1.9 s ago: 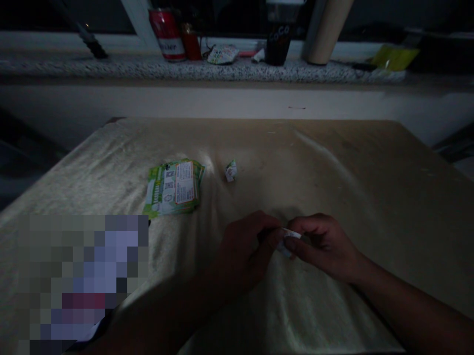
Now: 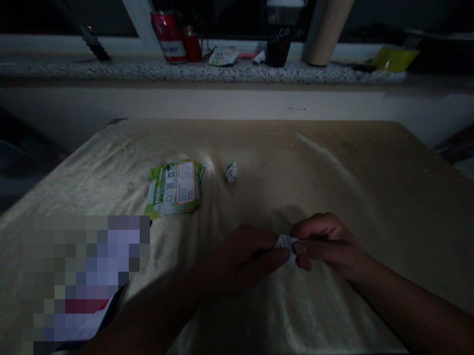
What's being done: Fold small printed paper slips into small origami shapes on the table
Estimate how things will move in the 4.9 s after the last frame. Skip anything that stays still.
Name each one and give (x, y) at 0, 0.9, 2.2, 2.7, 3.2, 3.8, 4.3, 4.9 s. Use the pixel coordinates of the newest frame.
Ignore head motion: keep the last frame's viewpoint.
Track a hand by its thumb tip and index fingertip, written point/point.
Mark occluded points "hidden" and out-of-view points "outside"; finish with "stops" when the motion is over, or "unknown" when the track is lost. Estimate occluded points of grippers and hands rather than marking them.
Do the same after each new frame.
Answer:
white printed paper slip: (287, 247) (282, 238) (285, 237) (282, 236) (280, 232) (282, 238) (284, 231) (282, 229)
left hand: (289, 259)/(303, 272) (281, 244)/(279, 262) (280, 236)/(275, 242) (278, 230)/(277, 234) (275, 227)/(276, 234) (278, 230)/(276, 238) stops
right hand: (294, 249)/(299, 264) (285, 240)/(286, 249) (287, 232)/(286, 236) (284, 232)/(286, 239) (282, 234)/(285, 242) (287, 234)/(290, 242) (288, 233)/(290, 239) (283, 236)/(286, 243)

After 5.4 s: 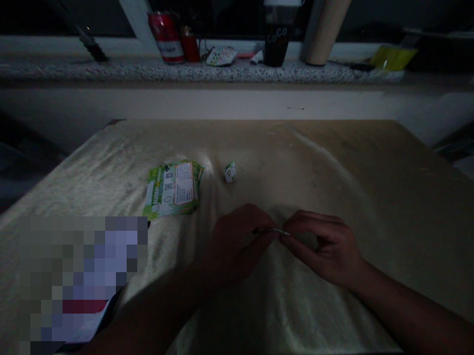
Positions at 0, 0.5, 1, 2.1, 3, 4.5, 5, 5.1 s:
left hand: (277, 234)/(278, 236) (276, 238)/(280, 241) (280, 236)/(279, 237) (276, 230)/(275, 228) (276, 241)/(282, 242) (275, 234)/(275, 238) (276, 230)/(275, 221) (275, 229)/(273, 223)
right hand: (286, 241)/(284, 242) (286, 239)/(284, 244) (283, 236)/(286, 244) (286, 231)/(289, 239) (284, 237)/(289, 246) (282, 232)/(284, 239) (285, 226)/(289, 233) (285, 225)/(289, 232)

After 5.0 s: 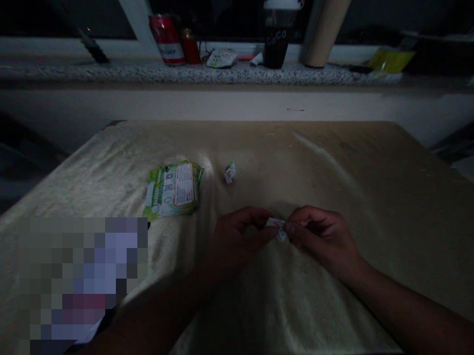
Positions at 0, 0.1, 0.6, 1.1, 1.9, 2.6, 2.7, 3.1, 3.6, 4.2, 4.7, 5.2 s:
white printed paper slip: (278, 229) (277, 229) (278, 222) (278, 222) (277, 226) (278, 230) (280, 232) (285, 237) (285, 242) (285, 251) (282, 243) (281, 250)
left hand: (276, 231)/(274, 222) (274, 229)/(272, 223) (270, 225)/(266, 214) (270, 226)/(267, 216) (279, 235)/(271, 214) (279, 238)/(270, 214) (280, 241)/(274, 222) (287, 248)/(287, 258) (288, 254)/(299, 256) (285, 249)/(287, 265) (285, 244)/(283, 261) (288, 262)/(287, 272)
right hand: (284, 227)/(288, 234) (284, 226)/(288, 233) (288, 220)/(287, 226) (285, 222)/(285, 231) (286, 225)/(289, 244) (286, 227)/(291, 248) (288, 227)/(292, 247) (291, 230)/(293, 248) (290, 233)/(296, 253) (288, 241)/(294, 258) (288, 239)/(295, 259) (287, 263)/(290, 281)

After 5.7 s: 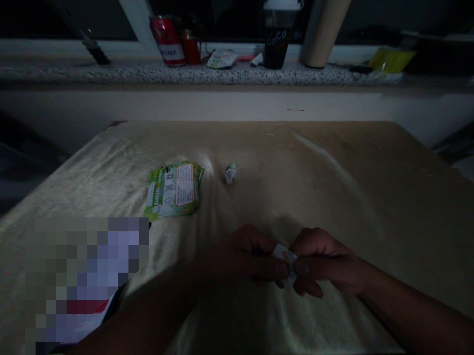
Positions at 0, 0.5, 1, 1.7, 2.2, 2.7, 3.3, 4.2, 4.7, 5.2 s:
white printed paper slip: (286, 262) (286, 265) (281, 249) (279, 230) (279, 231) (280, 249) (285, 225) (302, 226) (287, 233) (272, 216)
left hand: (293, 273)/(292, 285) (293, 258)/(291, 284) (285, 250)/(274, 264) (283, 232)/(273, 248) (276, 228)/(271, 241) (277, 235)/(274, 245) (266, 219)/(268, 227) (296, 263)/(295, 270) (287, 234)/(284, 242) (270, 218)/(269, 226)
right hand: (297, 268)/(291, 296) (296, 264)/(297, 292) (280, 254)/(299, 269) (284, 232)/(293, 254) (283, 230)/(291, 248) (280, 236)/(283, 249) (293, 211)/(290, 222) (307, 199)/(302, 208) (288, 213)/(285, 215) (280, 220)/(275, 225)

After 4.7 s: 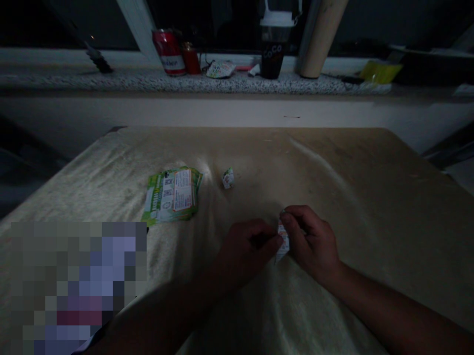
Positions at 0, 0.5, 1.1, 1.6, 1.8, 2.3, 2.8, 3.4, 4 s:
white printed paper slip: (283, 239) (268, 222) (270, 226) (272, 232) (271, 235) (272, 240) (274, 248) (271, 253) (272, 259)
left hand: (283, 240)/(279, 247) (266, 224)/(265, 232) (270, 226)/(268, 233) (269, 229)/(264, 240) (272, 233)/(267, 249) (272, 237)/(271, 251) (273, 240)/(263, 256) (273, 247)/(258, 261) (275, 253)/(260, 265)
right hand: (283, 218)/(281, 220) (276, 225)/(271, 230) (274, 226)/(273, 235) (274, 229)/(275, 234) (273, 230)/(274, 237) (275, 231)/(274, 236) (276, 235)/(276, 239) (276, 240)/(276, 247) (280, 235)/(280, 240)

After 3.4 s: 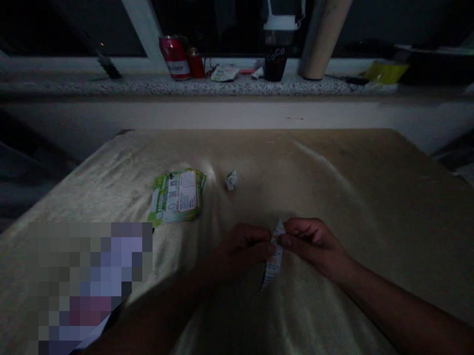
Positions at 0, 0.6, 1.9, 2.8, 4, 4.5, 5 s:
white printed paper slip: (274, 254) (275, 261) (270, 226) (276, 224) (270, 233) (274, 231) (278, 231)
left hand: (277, 248)/(261, 263) (279, 255)/(263, 267) (268, 224)/(265, 242) (274, 232)/(269, 240) (268, 233)/(267, 238) (270, 232)/(269, 236) (282, 239)/(275, 237)
right hand: (280, 241)/(280, 249) (283, 237)/(283, 242) (273, 247)/(277, 262) (276, 240)/(278, 249) (277, 234)/(282, 251) (275, 232)/(280, 247) (276, 232)/(282, 243)

